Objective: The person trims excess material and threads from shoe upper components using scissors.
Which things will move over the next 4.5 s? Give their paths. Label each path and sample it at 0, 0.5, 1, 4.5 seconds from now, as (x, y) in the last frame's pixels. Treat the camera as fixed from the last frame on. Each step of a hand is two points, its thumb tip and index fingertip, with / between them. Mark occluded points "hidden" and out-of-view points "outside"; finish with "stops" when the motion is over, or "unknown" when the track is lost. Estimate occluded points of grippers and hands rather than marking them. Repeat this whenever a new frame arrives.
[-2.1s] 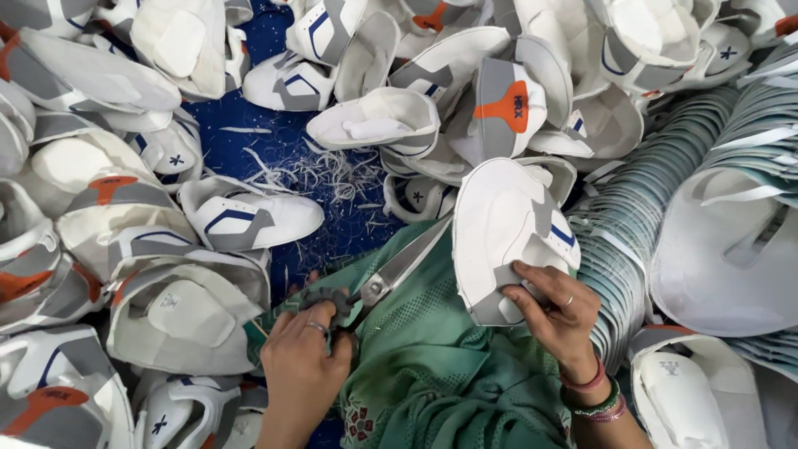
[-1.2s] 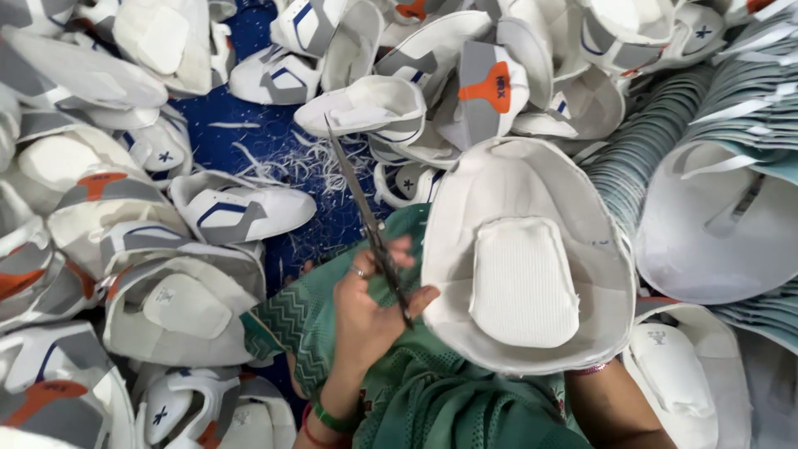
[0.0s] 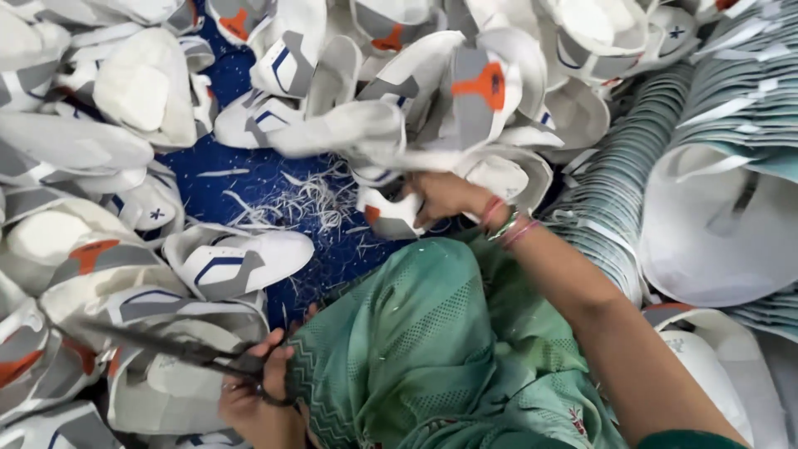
large metal scissors: (212, 358) (298, 335) (357, 320) (481, 247)
white shoe upper with orange heel: (480, 95) (480, 95) (483, 172) hidden
white shoe upper with blue star: (391, 208) (464, 156) (409, 160) (409, 160)
left hand: (280, 348)/(269, 345) (314, 269)/(317, 259) (389, 340)/(386, 329) (538, 302)/(524, 260)
right hand: (417, 221)/(399, 189) (484, 174)/(485, 132) (515, 179)/(515, 171) unknown

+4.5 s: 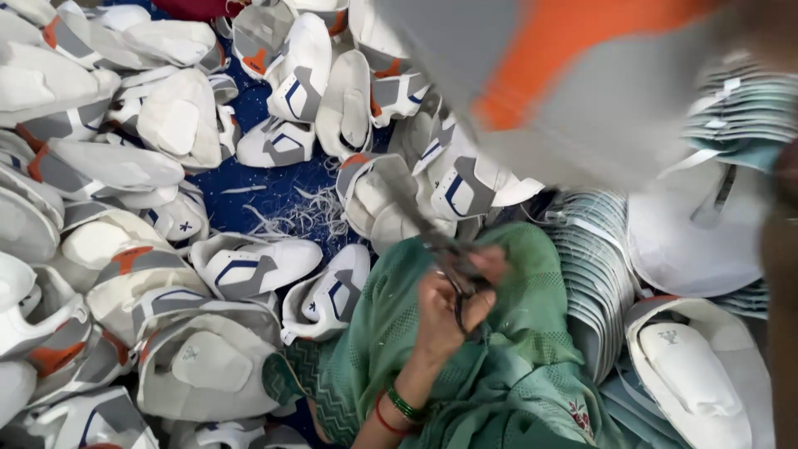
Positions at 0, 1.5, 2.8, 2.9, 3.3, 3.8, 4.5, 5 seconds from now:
large metal scissors: (443, 249) (337, 329) (368, 325) (374, 320) (388, 329) (375, 329) (380, 368) (350, 330)
left hand: (495, 300)/(483, 261) (351, 372)/(324, 337) (324, 351)/(326, 329) (330, 342)/(331, 324) (345, 357)/(346, 340) (331, 352)/(333, 334) (329, 376)/(333, 361) (415, 360)/(378, 322)

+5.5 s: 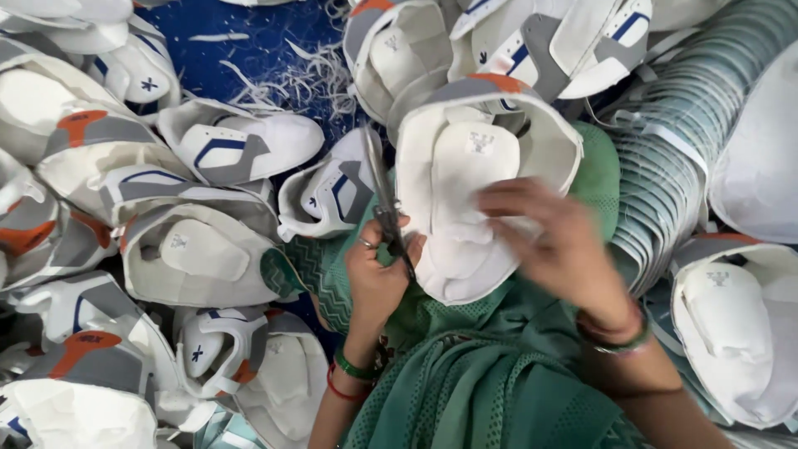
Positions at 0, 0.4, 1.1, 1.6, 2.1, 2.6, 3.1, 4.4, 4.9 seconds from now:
large metal scissors: (389, 218) (373, 261) (368, 250) (382, 256) (358, 218) (335, 208) (342, 226) (408, 266) (404, 261)
white shoe upper with orange heel: (480, 187) (489, 173) (479, 170) (480, 174) (479, 174) (483, 184) (479, 168) (463, 171) (458, 164)
left hand: (419, 239)/(403, 224) (340, 295)/(333, 264) (315, 279)/(317, 256) (324, 280)/(328, 260) (410, 254)/(380, 231) (400, 233)/(382, 231) (408, 237)/(386, 236) (365, 297)/(362, 263) (358, 289)/(362, 263)
right hand: (502, 222)/(493, 202) (470, 203)/(464, 196) (488, 206)/(485, 188) (471, 215)/(470, 204) (454, 213)/(452, 199) (526, 293)/(520, 289) (511, 215)/(520, 193) (521, 203)/(512, 187) (516, 200)/(506, 186)

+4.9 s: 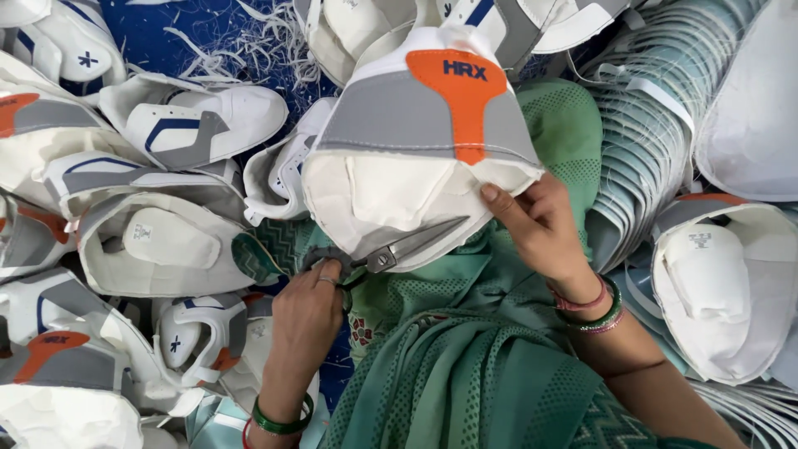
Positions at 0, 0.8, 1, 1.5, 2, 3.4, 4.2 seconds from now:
large metal scissors: (380, 259) (295, 272) (235, 231) (357, 303) (372, 295) (421, 300) (337, 265)
white shoe upper with orange heel: (424, 156) (433, 142) (410, 162) (541, 149) (523, 152) (485, 151) (499, 155)
left hand: (335, 292)/(336, 266) (344, 281)/(322, 258) (331, 263)/(308, 251) (347, 329)/(332, 287) (367, 331)/(366, 309) (441, 369)/(445, 327) (414, 306)/(395, 287)
right hand: (488, 191)/(478, 176) (495, 182)/(487, 161) (527, 209)/(499, 155) (559, 204)/(561, 162) (530, 214)/(529, 188) (493, 168)/(489, 95) (527, 181)/(511, 117)

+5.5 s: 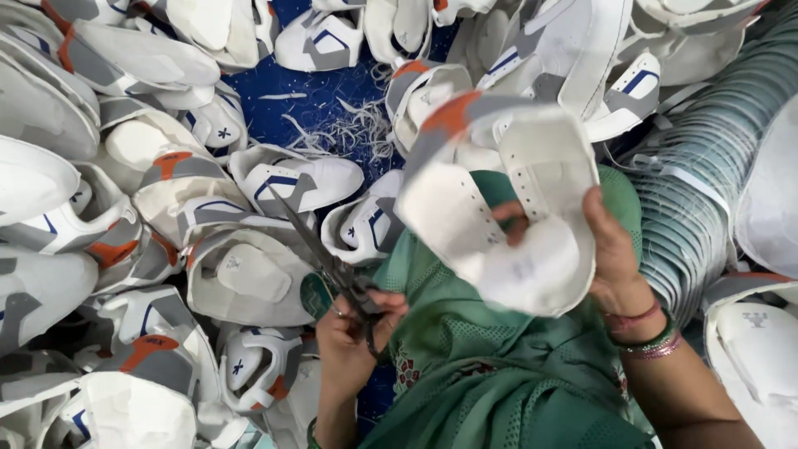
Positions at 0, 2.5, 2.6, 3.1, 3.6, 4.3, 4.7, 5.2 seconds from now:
large metal scissors: (334, 272) (343, 221) (316, 214) (217, 308) (499, 279) (488, 217) (331, 259) (228, 267)
white shoe upper with blue stripes: (364, 222) (376, 228) (381, 225) (396, 208) (796, 26) (674, 134) (432, 251) (428, 257)
white shoe upper with orange heel: (253, 277) (253, 277) (253, 277) (253, 277) (253, 277) (253, 277) (253, 277) (229, 275)
left hand: (395, 318)/(388, 299) (375, 247)/(350, 251) (369, 234)/(346, 234) (328, 258)/(276, 234) (473, 324)/(510, 316) (502, 283)/(493, 267) (379, 279)/(361, 265) (248, 245)/(247, 267)

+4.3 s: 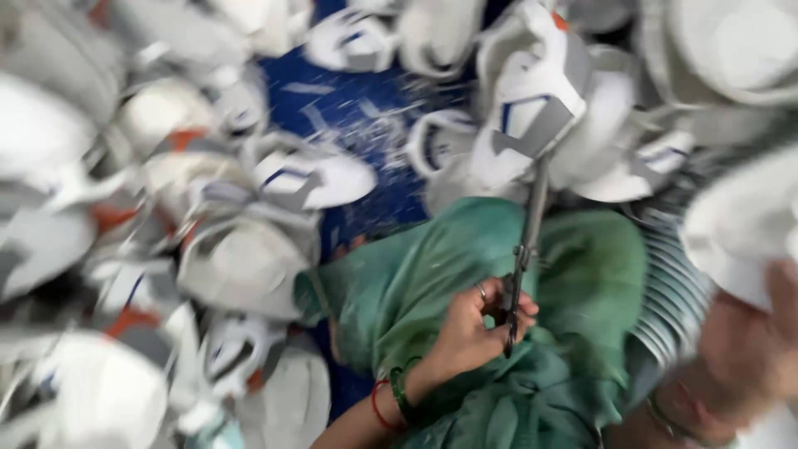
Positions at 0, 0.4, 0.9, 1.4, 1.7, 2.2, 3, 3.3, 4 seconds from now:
large metal scissors: (524, 256) (357, 257) (245, 237) (90, 291) (294, 259) (394, 303) (197, 259) (269, 250) (261, 233)
white shoe upper with blue stripes: (748, 231) (461, 278) (460, 283) (471, 301) stops
white shoe upper with orange heel: (243, 264) (243, 264) (218, 254) (184, 223) (361, 258) (473, 174) (495, 256) (493, 240) (445, 194)
left hand: (523, 323)/(517, 305) (400, 289)/(386, 270) (272, 220)/(263, 241) (206, 278)/(191, 284) (358, 296)/(329, 283) (403, 334)/(394, 308) (284, 265)/(285, 244) (330, 258)/(296, 230) (349, 258)/(334, 248)
right hand: (764, 272)/(789, 218) (512, 340)/(510, 281) (496, 318)/(485, 284) (522, 296)/(515, 265) (406, 270)/(394, 187) (590, 181)/(566, 141) (565, 304)/(561, 259) (677, 243)/(641, 187) (416, 330)/(426, 282)

